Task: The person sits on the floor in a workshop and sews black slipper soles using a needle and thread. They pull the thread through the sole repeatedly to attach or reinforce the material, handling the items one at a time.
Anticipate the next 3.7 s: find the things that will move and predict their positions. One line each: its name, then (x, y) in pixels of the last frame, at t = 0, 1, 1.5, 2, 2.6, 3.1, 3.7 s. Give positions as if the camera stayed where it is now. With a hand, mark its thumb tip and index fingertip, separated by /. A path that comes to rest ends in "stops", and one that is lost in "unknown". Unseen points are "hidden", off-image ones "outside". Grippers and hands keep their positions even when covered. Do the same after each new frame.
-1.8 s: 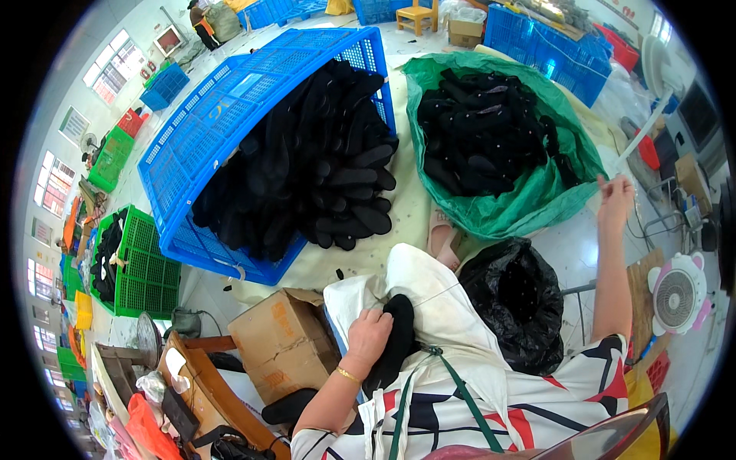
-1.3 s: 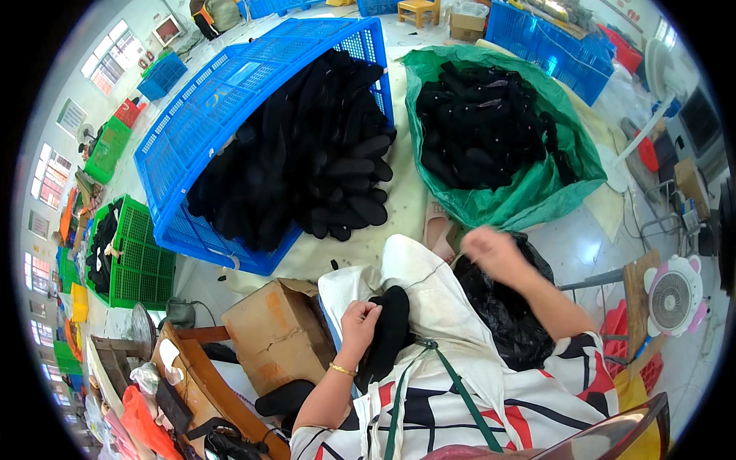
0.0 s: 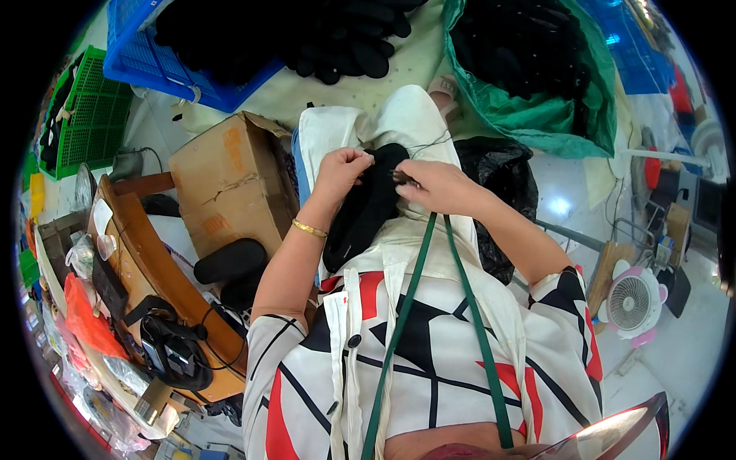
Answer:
black slipper: (366, 205) (364, 212) (366, 202) (367, 203) (362, 167) (358, 160) (339, 191)
sewing needle with black thread: hidden hidden hidden (430, 161) (597, 213) (474, 144) (400, 168)
small scissors on a green strap: (405, 179) (380, 162) (393, 184) (405, 215) stops
left hand: (370, 158)/(371, 161) (374, 160)/(374, 167) (367, 162)/(371, 163) (373, 184)/(363, 196) (369, 165)/(363, 158) (359, 187)/(362, 178) (371, 202)/(347, 207)
right hand: (404, 189)/(406, 181) (387, 172)/(393, 171) (401, 183)/(408, 175) (436, 165)/(435, 167) (608, 213)/(606, 216) (483, 151)/(473, 143) (401, 177)/(405, 181)

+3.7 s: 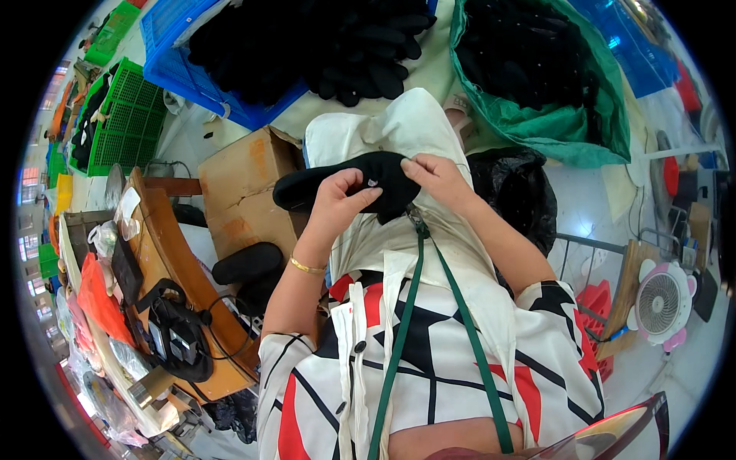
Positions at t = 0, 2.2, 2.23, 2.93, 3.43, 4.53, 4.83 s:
small black bow with a gem: hidden (385, 168) (386, 167) (383, 184) (388, 201) (396, 222) (395, 215)
sewing needle with black thread: (405, 163) (397, 156) (398, 154) (388, 177) (399, 196) (396, 214) (393, 208)
left hand: (376, 192)/(354, 197) (377, 154)/(365, 157) (377, 156)/(366, 160) (382, 188)/(382, 182) (379, 206)/(381, 192) (388, 222)/(388, 210) (384, 221)/(386, 211)
right hand: (405, 170)/(411, 177) (396, 159)/(393, 162) (397, 157)/(393, 161) (398, 183)/(395, 176) (412, 199)/(407, 198) (404, 213)/(400, 214) (402, 212)/(402, 211)

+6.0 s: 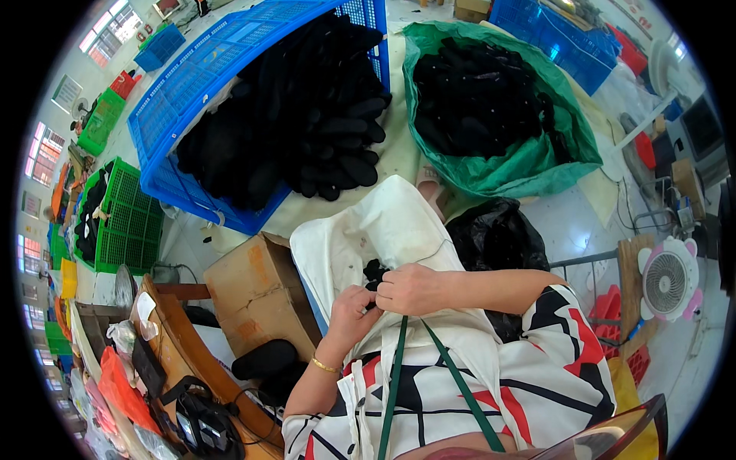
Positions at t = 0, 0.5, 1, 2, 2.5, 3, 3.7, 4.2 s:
black slipper: (265, 359) (265, 359) (265, 359) (266, 337) (275, 269) (350, 281) (347, 287) (337, 287)
small black bow with a gem: (371, 304) (352, 277) (357, 285) (362, 277) (355, 282) (385, 288) (362, 225) (372, 296)
sewing needle with black thread: (377, 298) (445, 258) (579, 190) (377, 267) (379, 256) (412, 259) (387, 228) (359, 270)
left hand: (382, 309)/(379, 301) (350, 282)/(349, 276) (350, 288)/(348, 286) (262, 343)/(253, 337) (249, 278)/(257, 264) (313, 269)/(329, 262) (336, 284)/(348, 296) (339, 281)/(342, 282)
right hand: (392, 306)/(394, 302) (452, 246)/(451, 254) (583, 183)/(580, 185) (373, 279)/(375, 277) (369, 287)/(368, 273) (398, 285)/(400, 278) (373, 238)/(379, 243) (366, 283)/(364, 281)

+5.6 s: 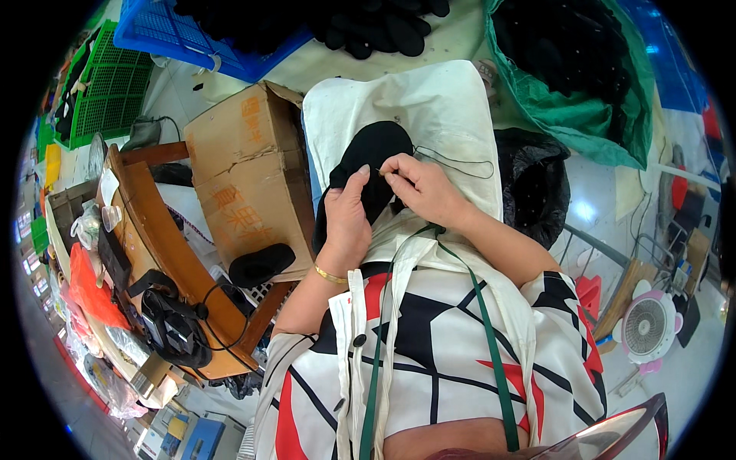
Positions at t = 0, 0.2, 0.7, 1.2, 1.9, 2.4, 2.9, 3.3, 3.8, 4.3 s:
black slipper: (362, 178) (362, 178) (361, 175) (365, 187) (373, 146) (395, 151) (403, 154) (394, 150) stops
small black bow with a gem: (398, 202) (398, 202) hidden hidden hidden hidden (412, 180) stops
sewing needle with black thread: (381, 171) (380, 171) (386, 161) (385, 169) (572, 121) (685, 220) (629, 178) (424, 187) stops
left hand: (365, 170)/(369, 167) (363, 170)/(367, 172) (368, 171)/(373, 168) (391, 186)/(391, 172) (393, 179)/(381, 169) (411, 180)/(401, 169) (415, 188)/(412, 178) (399, 175)/(405, 176) stops
right hand: (392, 178)/(389, 173) (391, 179)/(389, 171) (386, 172)/(390, 165) (392, 175)/(392, 169) (593, 110)/(593, 126) (694, 223)/(689, 217) (635, 172)/(633, 168) (442, 196)/(435, 189) (430, 196)/(425, 188) (431, 196)/(424, 187)

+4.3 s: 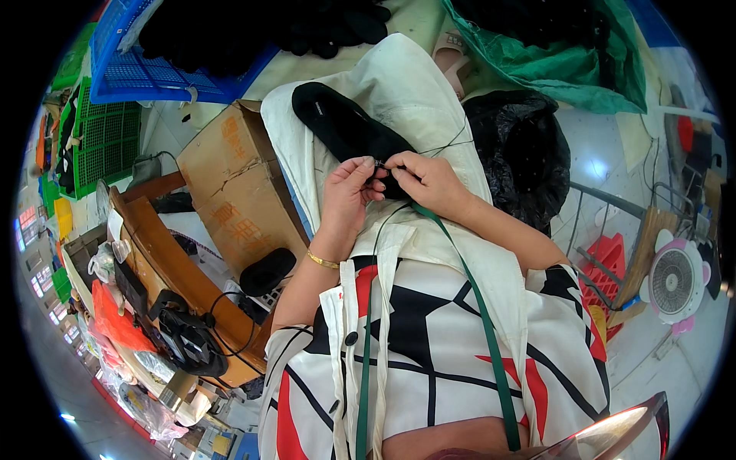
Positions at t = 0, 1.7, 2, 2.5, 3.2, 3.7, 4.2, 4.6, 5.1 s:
small black bow with a gem: (377, 166) (390, 169) (387, 177) (369, 168) (369, 172) (373, 191) (369, 185) stops
sewing needle with black thread: (384, 167) (394, 176) (383, 148) (371, 157) (352, 136) (620, 63) (504, 99) (386, 156) (372, 182)
left hand: (367, 160)/(373, 160) (384, 175)/(387, 172) (382, 174)/(383, 172) (361, 168)/(360, 166) (368, 177)/(367, 174) (370, 196)/(369, 186) (367, 189)/(366, 180) (364, 199)/(366, 188) (362, 203)/(369, 190)
right hand: (398, 173)/(391, 166) (402, 180)/(385, 166) (390, 156)/(381, 142) (374, 163)/(373, 159) (356, 145)/(365, 145) (639, 56)/(640, 64) unknown

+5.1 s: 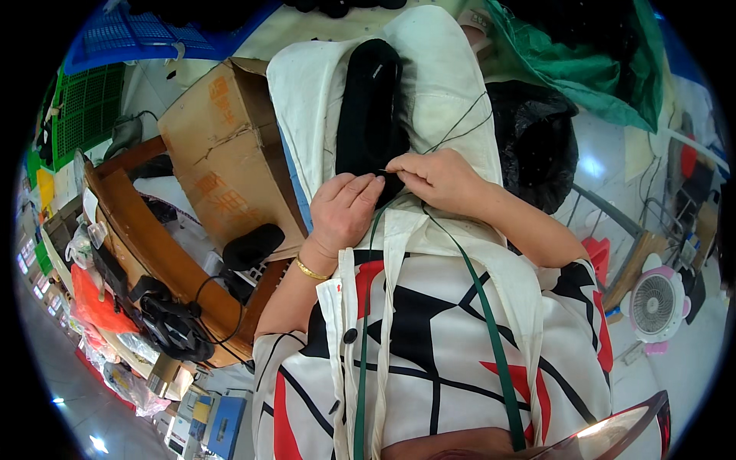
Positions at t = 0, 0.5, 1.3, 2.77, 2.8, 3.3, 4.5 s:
sewing needle with black thread: (385, 170) (383, 169) (365, 166) (387, 146) (382, 154) (380, 175) (369, 169)
left hand: (371, 192)/(382, 180) (372, 191)/(380, 178) (373, 197)/(384, 179) (372, 183)/(366, 173) stops
right hand: (404, 175)/(394, 169) (401, 173)/(390, 167) (374, 163)/(377, 161) (400, 151)/(395, 147) (398, 159)/(394, 154) (401, 181)/(392, 175) (381, 171)/(386, 164)

